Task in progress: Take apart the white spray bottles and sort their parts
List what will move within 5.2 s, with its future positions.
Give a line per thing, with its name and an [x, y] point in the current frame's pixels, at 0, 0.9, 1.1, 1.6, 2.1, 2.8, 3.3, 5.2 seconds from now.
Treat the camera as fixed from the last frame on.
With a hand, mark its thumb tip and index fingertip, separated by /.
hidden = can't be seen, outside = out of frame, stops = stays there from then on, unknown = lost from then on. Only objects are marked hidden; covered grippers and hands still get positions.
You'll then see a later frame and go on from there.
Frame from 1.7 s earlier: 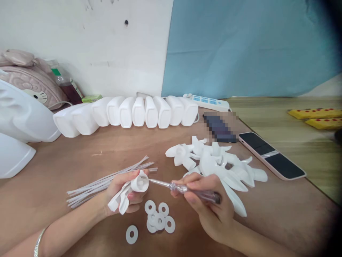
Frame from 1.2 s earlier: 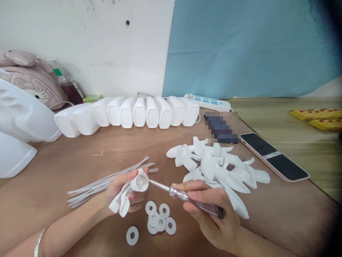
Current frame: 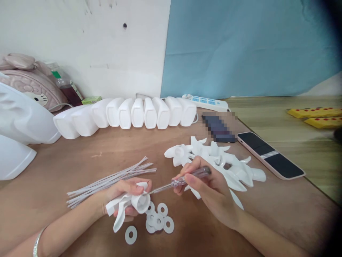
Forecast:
clear-handled screwdriver: [181, 181] [188, 188] [195, 202] [186, 209] [192, 236] [187, 236] [189, 233] [181, 214]
white trigger spray head: [129, 202] [134, 202] [139, 205] [137, 206] [141, 180] [174, 145] [178, 143] [174, 144]
white ring washer: [144, 203] [150, 200] [160, 202] hidden hidden hidden hidden hidden
left hand: [144, 189]/[144, 192] [145, 190]/[146, 192] [156, 197]/[151, 191] [154, 208]/[151, 197] [153, 178]/[151, 161] [176, 136]/[174, 146] [177, 136]/[178, 133] unknown
right hand: [186, 176]/[188, 177] [194, 178]/[198, 184] [193, 195]/[199, 201] [186, 203]/[194, 212] [190, 219]/[190, 240] [180, 218]/[173, 233] [179, 208]/[166, 224] outside/[162, 197]

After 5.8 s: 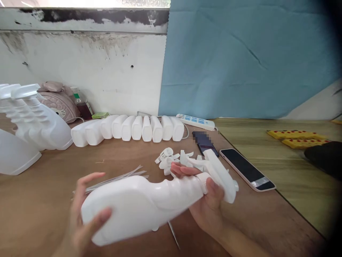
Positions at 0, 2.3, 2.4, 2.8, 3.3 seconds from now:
white spray bottle body: [136, 207] hidden hidden [50, 140] [65, 138]
white trigger spray head: [219, 176] [216, 169] [215, 169] [212, 170] [209, 169]
thin white dip tube: hidden [156, 167] [155, 169] [154, 172] [153, 173]
right hand: [212, 175]/[185, 170] [200, 160]/[193, 164] [199, 161]/[192, 165] [196, 162]/[189, 165] [193, 162]/[187, 166]

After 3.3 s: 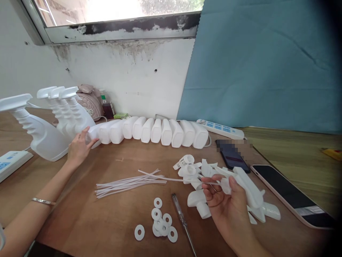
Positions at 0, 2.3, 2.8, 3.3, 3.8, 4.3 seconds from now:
clear-handled screwdriver: [183, 220] [183, 220] [183, 220] [183, 220] [183, 220] [193, 226]
white trigger spray head: [246, 186] [155, 206] [154, 202] [154, 199] [153, 197] [167, 184]
thin white dip tube: [175, 180] outside [163, 245] [100, 192] [118, 192] [118, 192]
white ring washer: hidden hidden hidden hidden [149, 187] [164, 178]
left hand: [94, 134]/[87, 128] [143, 201]/[156, 194] unknown
right hand: [225, 175]/[215, 178] [160, 215]/[162, 241] [167, 246]/[171, 256] [103, 195]/[107, 192] [180, 208]/[180, 207] [203, 233]/[187, 215]

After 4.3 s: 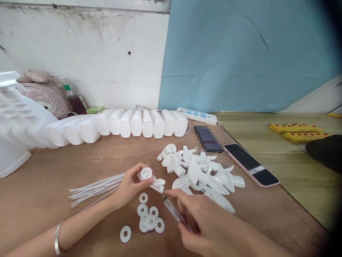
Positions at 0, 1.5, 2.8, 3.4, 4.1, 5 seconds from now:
clear-handled screwdriver: [177, 216] [165, 171] [164, 174] [162, 166] [163, 160] [163, 159]
left hand: [154, 178]/[151, 174] [150, 185]/[152, 174] [149, 182]/[150, 172] [147, 180]/[148, 170] stops
right hand: [187, 221]/[170, 207] [165, 173]/[171, 178] [165, 174]/[170, 187] [164, 163]/[174, 171] [163, 156]/[176, 161] [163, 152]/[178, 153]

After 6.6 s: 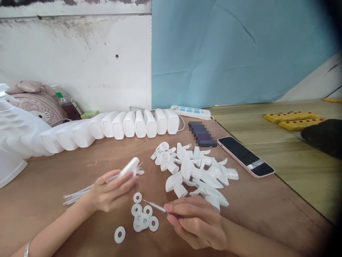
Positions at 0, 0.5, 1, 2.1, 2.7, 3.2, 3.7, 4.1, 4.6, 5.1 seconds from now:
clear-handled screwdriver: [168, 211] [168, 206] [166, 209] [159, 204] [154, 204] [153, 206] [153, 208] stops
white trigger spray head: [128, 170] [132, 175] [129, 177] [129, 170] [190, 138] [196, 141] [192, 144] hidden hidden hidden
left hand: [129, 186]/[137, 188] [127, 179]/[132, 179] [128, 199]/[132, 199] [132, 174]/[125, 175] [190, 141]/[187, 138] [190, 141]/[196, 136] [188, 142]/[196, 143] [211, 149]/[202, 147] [219, 151]/[202, 150] [205, 144]/[201, 139]
right hand: [174, 215]/[180, 232] [171, 217]/[175, 225] [165, 216]/[171, 225] [166, 210]/[159, 213] [164, 213]/[153, 209] [162, 216]/[157, 216] [162, 217]/[159, 218] [161, 216]/[157, 217] stops

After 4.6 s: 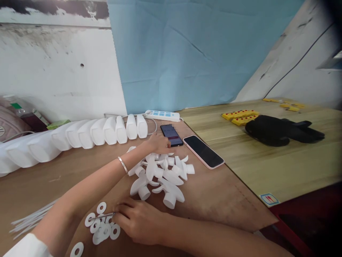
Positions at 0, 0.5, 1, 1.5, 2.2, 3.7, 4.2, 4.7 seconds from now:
clear-handled screwdriver: [114, 213] [114, 215] [113, 215] [111, 216] [105, 217] [103, 218] [103, 223] [103, 223]
left hand: [178, 150]/[168, 150] [170, 145]/[168, 140] [169, 141]/[167, 136] [149, 149]/[147, 139] outside unknown
right hand: [122, 222]/[117, 223] [121, 222]/[116, 222] [121, 222]/[116, 224] [122, 220]/[111, 224] [119, 218]/[107, 224] [115, 220]/[102, 226] [116, 163]/[112, 157] [123, 171]/[120, 171]

